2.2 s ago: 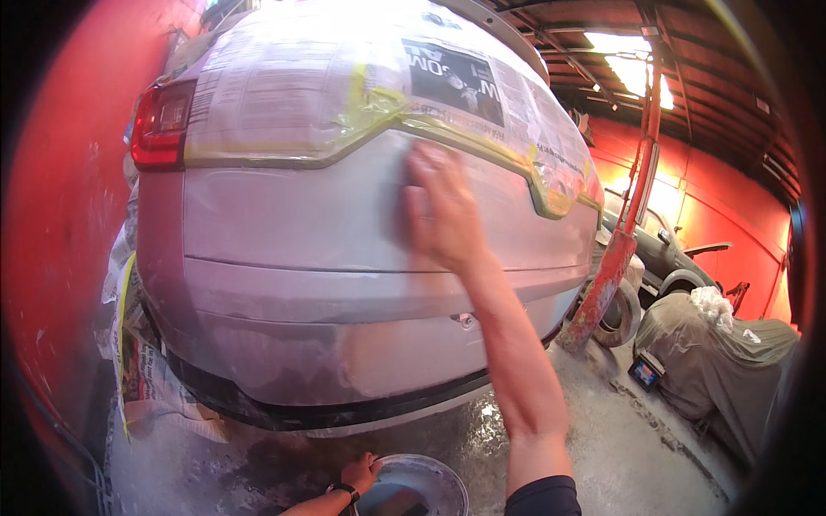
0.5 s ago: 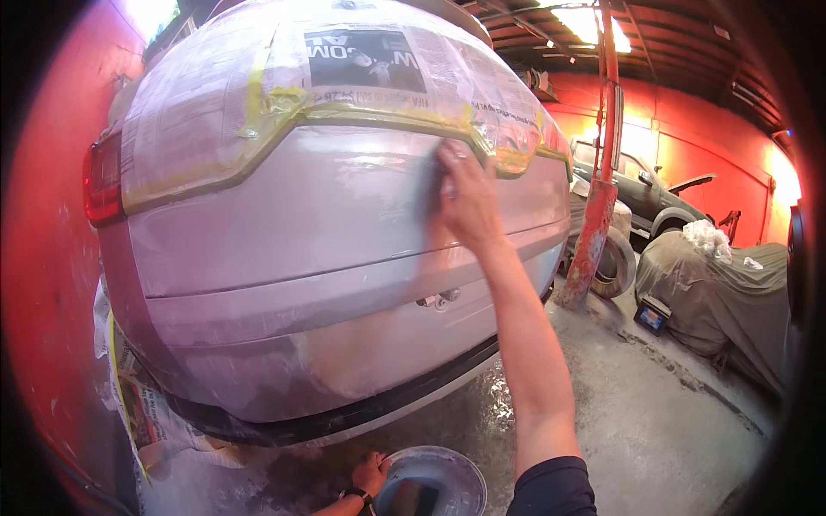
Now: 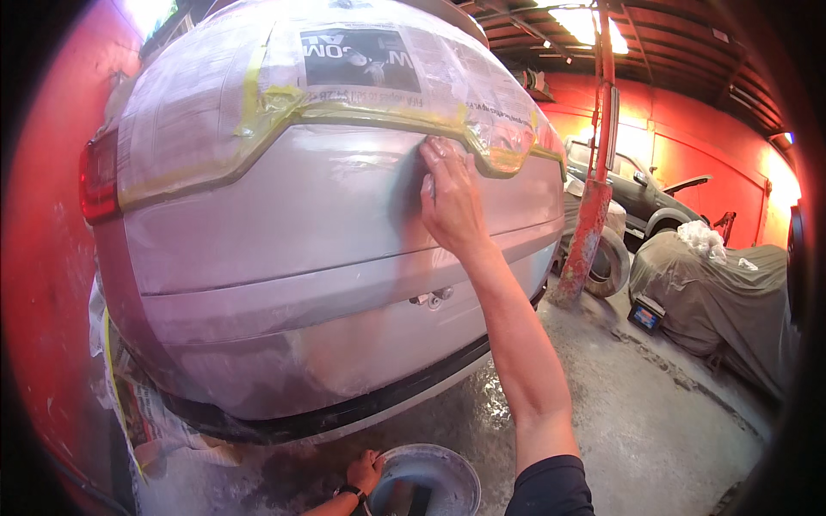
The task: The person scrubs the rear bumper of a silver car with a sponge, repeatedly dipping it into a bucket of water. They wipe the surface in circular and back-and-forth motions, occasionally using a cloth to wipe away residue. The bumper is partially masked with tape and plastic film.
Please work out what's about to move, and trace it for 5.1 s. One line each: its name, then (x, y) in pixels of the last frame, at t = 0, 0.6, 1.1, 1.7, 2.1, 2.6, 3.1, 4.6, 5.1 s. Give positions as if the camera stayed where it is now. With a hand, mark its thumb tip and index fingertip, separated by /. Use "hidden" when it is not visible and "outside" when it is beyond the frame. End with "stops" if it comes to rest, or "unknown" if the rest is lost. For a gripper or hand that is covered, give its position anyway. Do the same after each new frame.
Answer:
yellow sponge wrapped in gray sandpaper: (427, 161) (440, 167) (449, 172) (498, 198) (484, 174) (453, 167) (468, 162) (465, 155) (459, 157)
right hand: (435, 178)/(429, 145) (424, 175)/(429, 141) (447, 198)/(451, 171) (518, 194)/(519, 188) (480, 177)/(484, 147) (456, 180)/(452, 151) (461, 162)/(466, 144) (461, 167)/(462, 144) (447, 163)/(445, 136)

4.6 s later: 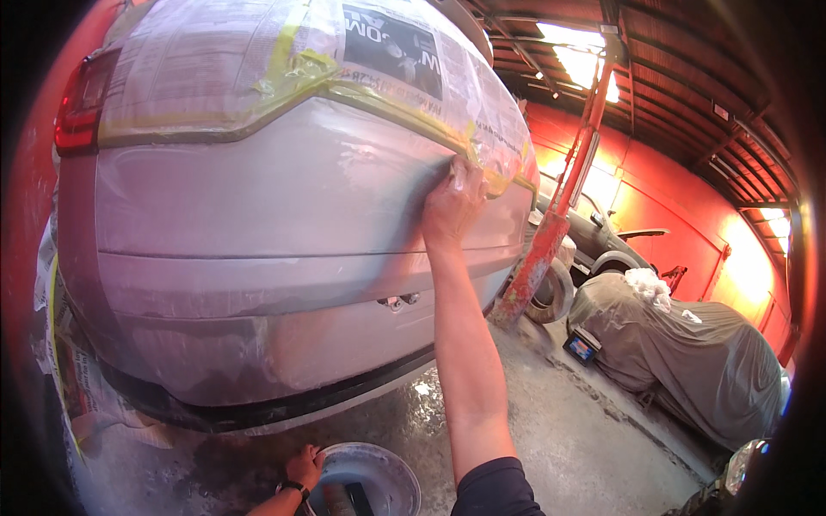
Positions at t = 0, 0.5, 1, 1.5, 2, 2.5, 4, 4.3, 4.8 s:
yellow sponge wrapped in gray sandpaper: (454, 168) (449, 168) (443, 169) (437, 170) (412, 165) (380, 160) hidden (451, 173) (445, 309)
right hand: (447, 179)/(455, 157) (437, 172)/(442, 146) (449, 170)/(455, 152) (436, 177)/(444, 153) (407, 163)/(427, 147) (314, 144)/(329, 113) (411, 165)/(427, 151) (438, 178)/(454, 164) (459, 231)/(460, 222)

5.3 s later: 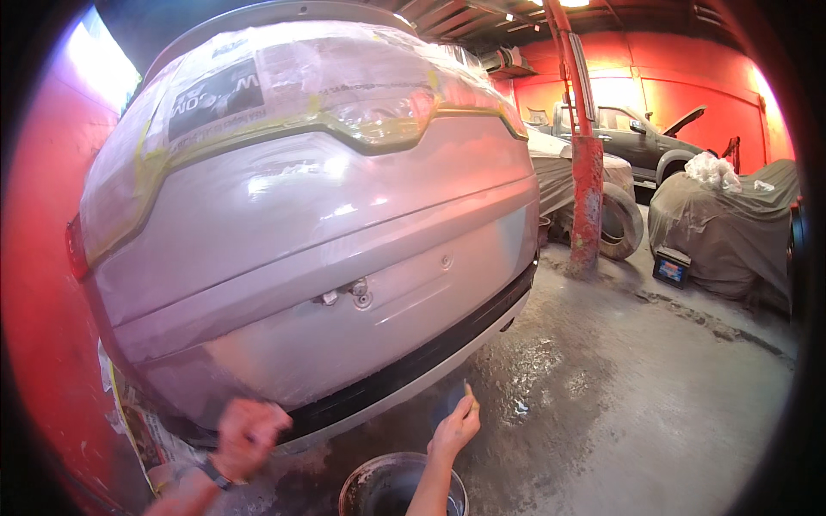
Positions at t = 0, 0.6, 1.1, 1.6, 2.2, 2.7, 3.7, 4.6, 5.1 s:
yellow sponge wrapped in gray sandpaper: (467, 391) (452, 413) (453, 413) (463, 422) (456, 412) (479, 417) (376, 334) (343, 361) (382, 339)
small pink cloth: (267, 423) (202, 177) (351, 173) (195, 229) (375, 356) (361, 328) (333, 263) (347, 253) (345, 258)
left hand: (273, 425)/(276, 419) (204, 185)/(206, 171) (348, 183)/(359, 175) (196, 269)/(208, 225) (363, 366)/(386, 353) outside (326, 280)/(340, 263) (350, 262)/(366, 239) (351, 263)/(365, 240)
right hand: (470, 397)/(466, 386) (468, 409)/(466, 400) (472, 408)/(469, 401) (487, 419)/(482, 413) (476, 420)/(483, 415) (490, 433)/(495, 420) (341, 350)/(359, 324) (318, 375)/(334, 345) (348, 361)/(371, 330)

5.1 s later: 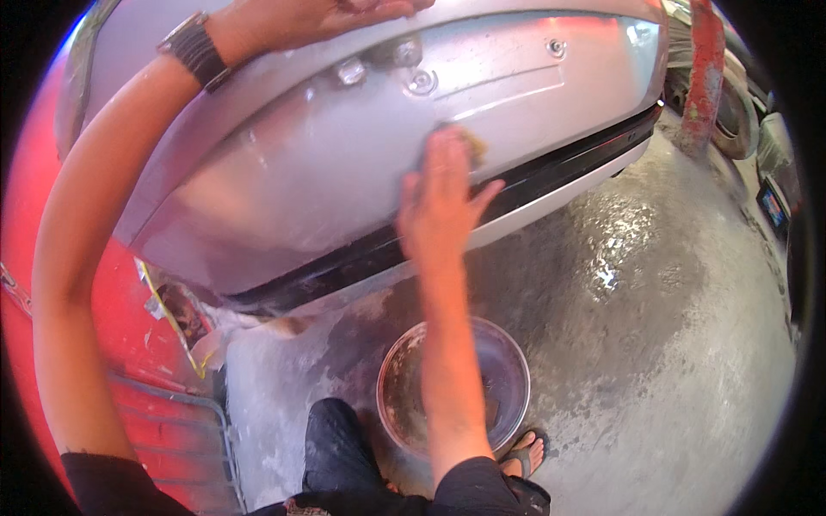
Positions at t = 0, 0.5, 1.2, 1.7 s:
yellow sponge wrapped in gray sandpaper: (461, 150) (531, 137) (396, 188) (414, 181)
small pink cloth: (385, 6) outside stops
left hand: (397, 14)/outside (400, 7)/outside (387, 0)/outside outside
right hand: (409, 179)/(444, 134) (480, 145)/(523, 114) (352, 211)/(378, 162) (386, 219)/(391, 178)

